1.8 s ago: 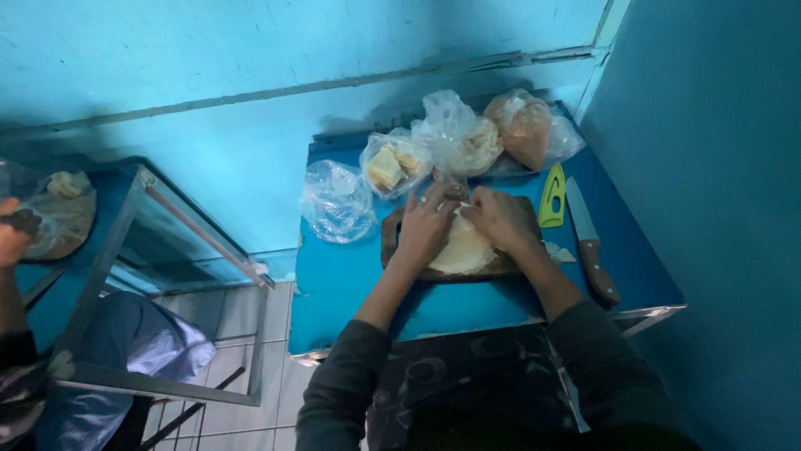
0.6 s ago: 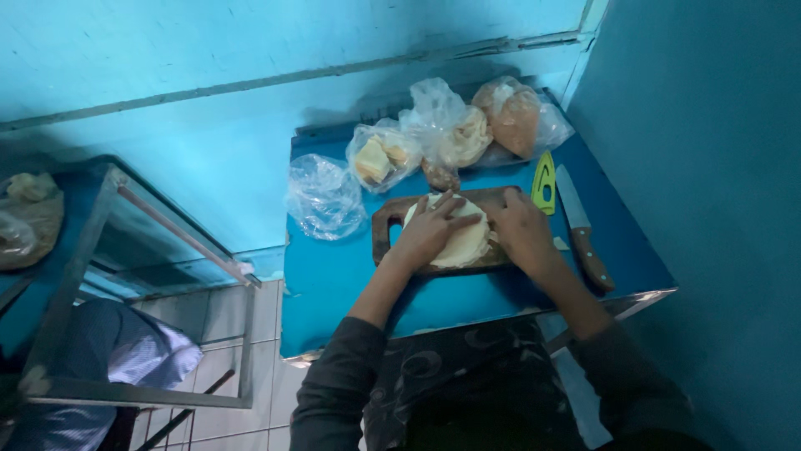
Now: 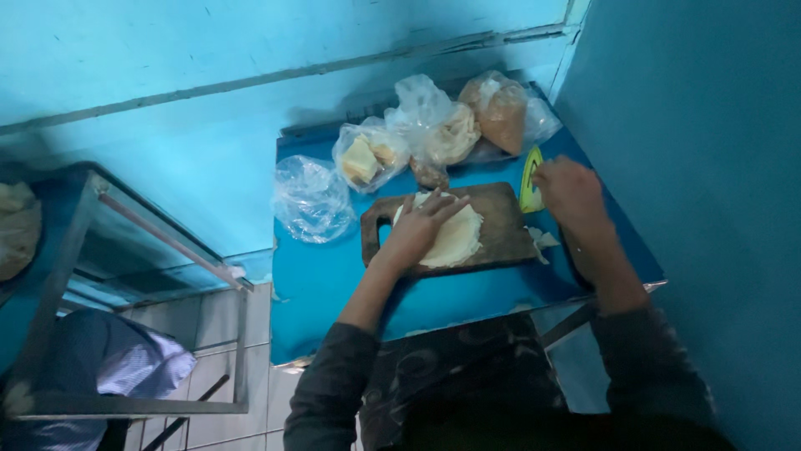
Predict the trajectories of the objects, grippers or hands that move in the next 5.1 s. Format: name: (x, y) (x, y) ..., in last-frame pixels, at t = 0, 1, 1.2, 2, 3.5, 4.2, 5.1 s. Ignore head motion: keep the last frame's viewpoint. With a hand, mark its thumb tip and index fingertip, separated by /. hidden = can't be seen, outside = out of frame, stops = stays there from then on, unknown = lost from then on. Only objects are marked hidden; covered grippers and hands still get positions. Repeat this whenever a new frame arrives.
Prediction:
kitchen knife with wooden handle: (571, 223) (571, 223) (571, 223) (571, 223) (487, 258) (476, 268) (471, 279)
small torn scrap of pastry wrapper: (534, 179) (554, 207) stops
left hand: (437, 224)/(465, 198) (406, 256)/(414, 239) (407, 256)/(417, 239) (429, 285)/(432, 260) (408, 233)/(406, 221) (404, 229)/(402, 208) (397, 265)/(387, 236)
right hand: (533, 178)/(536, 175) (453, 261)/(447, 251) (460, 258)/(450, 246) (569, 252)/(569, 232) (507, 289)/(505, 255) (500, 300)/(498, 266) (494, 316)/(493, 278)

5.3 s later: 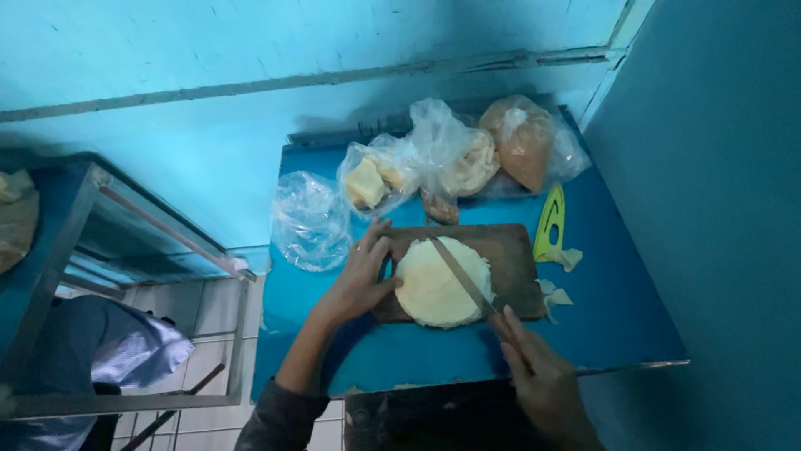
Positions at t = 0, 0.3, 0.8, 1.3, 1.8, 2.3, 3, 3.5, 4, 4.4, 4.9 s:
left hand: (399, 283)/(391, 252) (400, 283)/(393, 252) (403, 283)/(396, 255) (402, 282)/(398, 256) (400, 283)/(396, 258) (403, 285)/(397, 253) (403, 281)/(398, 249) (415, 291)/(460, 252) (414, 288)/(456, 253) (410, 281)/(452, 247) (408, 284)/(451, 245)
right hand: (507, 349)/(506, 308) (495, 352)/(493, 310) (498, 351)/(496, 310) (494, 353)/(491, 312) (492, 352)/(488, 311) (503, 346)/(496, 306) (499, 349)/(492, 308) (497, 341)/(490, 303) (498, 348)/(491, 310) (488, 333)/(482, 298) (488, 337)/(480, 300)

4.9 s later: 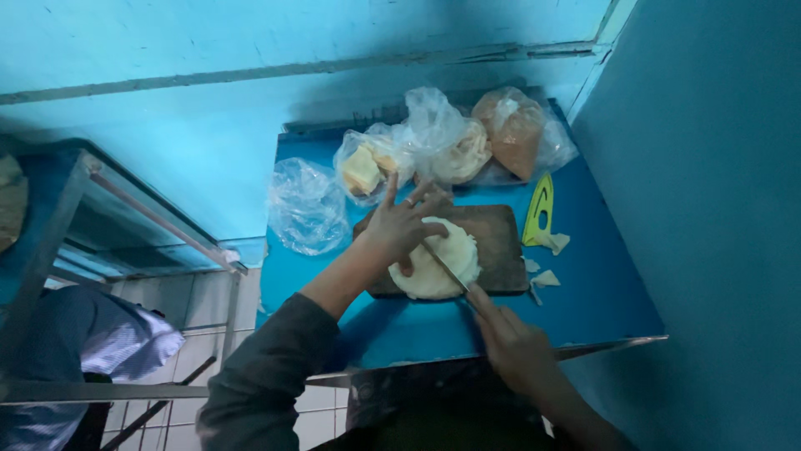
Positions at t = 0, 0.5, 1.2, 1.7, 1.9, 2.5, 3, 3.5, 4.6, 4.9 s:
kitchen knife with wooden handle: (463, 287) (473, 304) (469, 303) (492, 327) (478, 312) (487, 303) (459, 283) (475, 302) (490, 317) (513, 347)
left hand: (400, 274)/(444, 235) (404, 266)/(444, 231) (405, 267)/(443, 231) (403, 268)/(440, 230) (404, 269)/(443, 232) (403, 271)/(442, 197) (404, 272)/(446, 234) (399, 268)/(443, 231) (406, 253)/(445, 224) (396, 262)/(441, 223)
right hand: (479, 324)/(472, 288) (494, 332)/(486, 297) (493, 327)/(484, 291) (515, 346)/(505, 313) (505, 338)/(495, 305) (515, 325)/(509, 289) (479, 310)/(472, 274) (499, 320)/(488, 287) (497, 335)/(487, 295) (527, 358)/(515, 319)

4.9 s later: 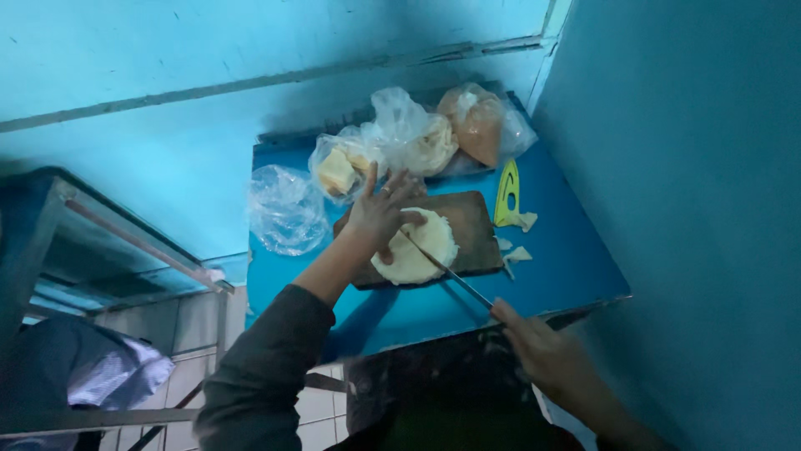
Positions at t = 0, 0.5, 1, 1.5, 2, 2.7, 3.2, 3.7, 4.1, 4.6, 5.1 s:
kitchen knife with wooden handle: (486, 303) (576, 288) (539, 231) (525, 249) stops
stack of pale pastry wrappers: (414, 247) (414, 247) (414, 247) (414, 247) (414, 247) (397, 249) (395, 249) (395, 269) (389, 286) (427, 222) (435, 195)
half-round stack of pale pastry wrappers: hidden hidden hidden (431, 232) (439, 209) (443, 228) stops
left hand: (382, 262)/(421, 220) (384, 260)/(407, 203) (408, 223)/(407, 207) (427, 220)/(425, 202) (429, 200)/(415, 175) (389, 221)/(383, 219) (386, 269)/(392, 274) (395, 274)/(379, 262) (397, 290)/(403, 254) (405, 246)/(410, 202) (429, 200)/(434, 185)
right hand: (515, 338)/(500, 303) (604, 309)/(597, 278) (554, 282)/(554, 249) (451, 244)/(460, 203) (458, 206)/(456, 197) (424, 278)/(413, 263) (419, 278)/(417, 263) (406, 313)/(398, 297) (417, 263)/(391, 228) (447, 221)/(433, 179) (460, 190)/(455, 158)

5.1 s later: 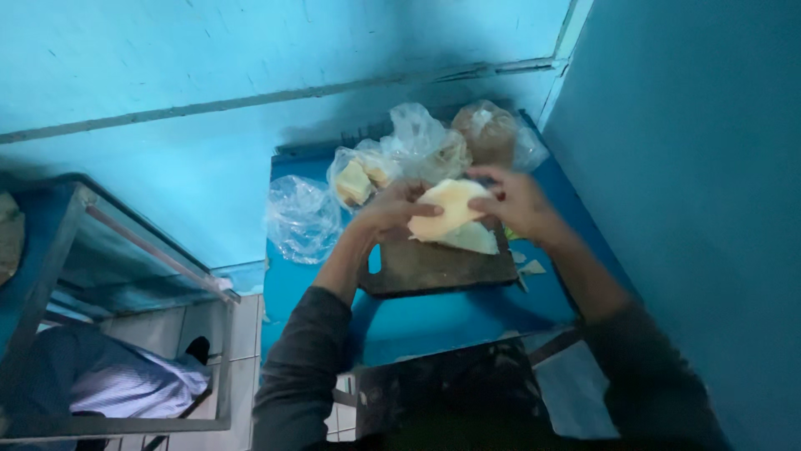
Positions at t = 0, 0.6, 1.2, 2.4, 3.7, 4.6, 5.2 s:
stack of pale pastry wrappers: (448, 208) (457, 229) (453, 227) (424, 245) (434, 244) (445, 242) (434, 247)
half-round stack of pale pastry wrappers: (471, 238) (463, 238) (452, 238) (425, 254) (434, 251) (445, 249) (434, 254)
left hand: (440, 213)/(445, 199) (453, 221)/(441, 205) (449, 230)/(435, 209) (400, 264)/(403, 257) (414, 249)/(414, 231) (424, 260)/(446, 248) (405, 233)/(400, 226)
right hand: (472, 204)/(467, 172) (480, 239)/(493, 216) (460, 230)/(467, 209) (458, 249)/(451, 239) (458, 243)/(464, 225) (479, 251)/(472, 243) (576, 277)/(588, 265)

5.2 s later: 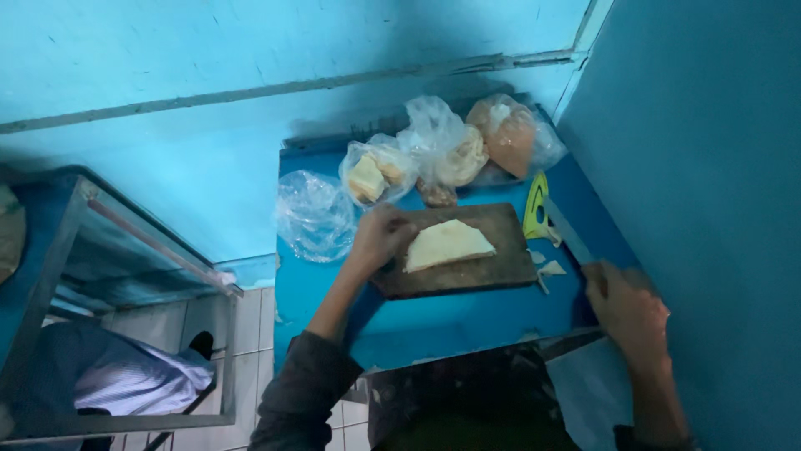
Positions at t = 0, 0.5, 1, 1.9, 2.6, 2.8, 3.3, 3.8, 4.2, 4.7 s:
kitchen knife with wooden handle: (584, 259) (508, 278) (473, 277) (477, 275) (472, 279) (469, 284) stops
left hand: (413, 230)/(408, 222) (420, 249)/(411, 239) (422, 259)/(410, 251) (418, 261)/(408, 250) (417, 263)/(404, 254) (416, 264)/(405, 252) (406, 250)/(423, 224) (409, 263)/(451, 243) stops
right hand: (588, 276)/(600, 264) (526, 311)/(529, 273) (483, 314)/(487, 274) (485, 315)/(489, 276) (479, 317)/(482, 283) (478, 322)/(478, 281) (469, 322)/(467, 284) (466, 324)/(466, 283) (472, 323)/(472, 283) (474, 333)/(470, 288)

